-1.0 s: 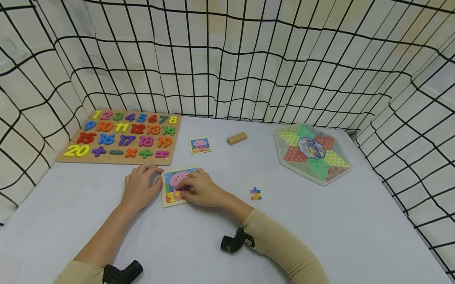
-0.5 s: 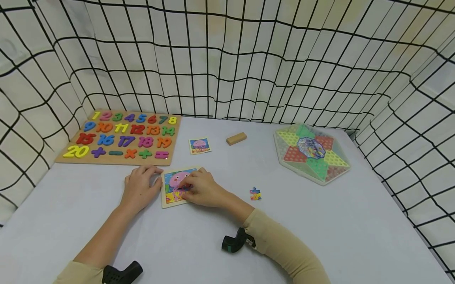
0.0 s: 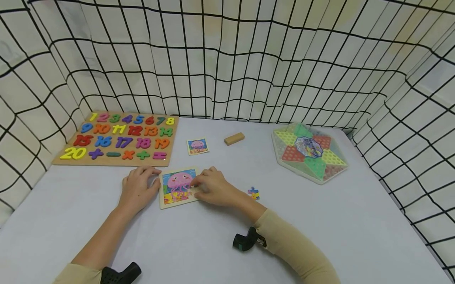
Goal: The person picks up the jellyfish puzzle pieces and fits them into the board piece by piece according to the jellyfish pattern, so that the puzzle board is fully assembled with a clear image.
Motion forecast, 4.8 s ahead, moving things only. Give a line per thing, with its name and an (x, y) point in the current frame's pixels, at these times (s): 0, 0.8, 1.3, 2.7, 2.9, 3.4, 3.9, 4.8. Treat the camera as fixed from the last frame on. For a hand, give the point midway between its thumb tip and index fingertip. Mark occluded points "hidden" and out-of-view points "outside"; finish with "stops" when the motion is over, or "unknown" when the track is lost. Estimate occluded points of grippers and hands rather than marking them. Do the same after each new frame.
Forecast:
small blue and yellow jigsaw piece: (254, 193) (254, 193) (254, 193) (256, 191) (252, 189) (240, 183) (221, 183) (197, 191)
right hand: (185, 191) (220, 184) (236, 188) (244, 191) (242, 188) (231, 181) (211, 180) (187, 187)

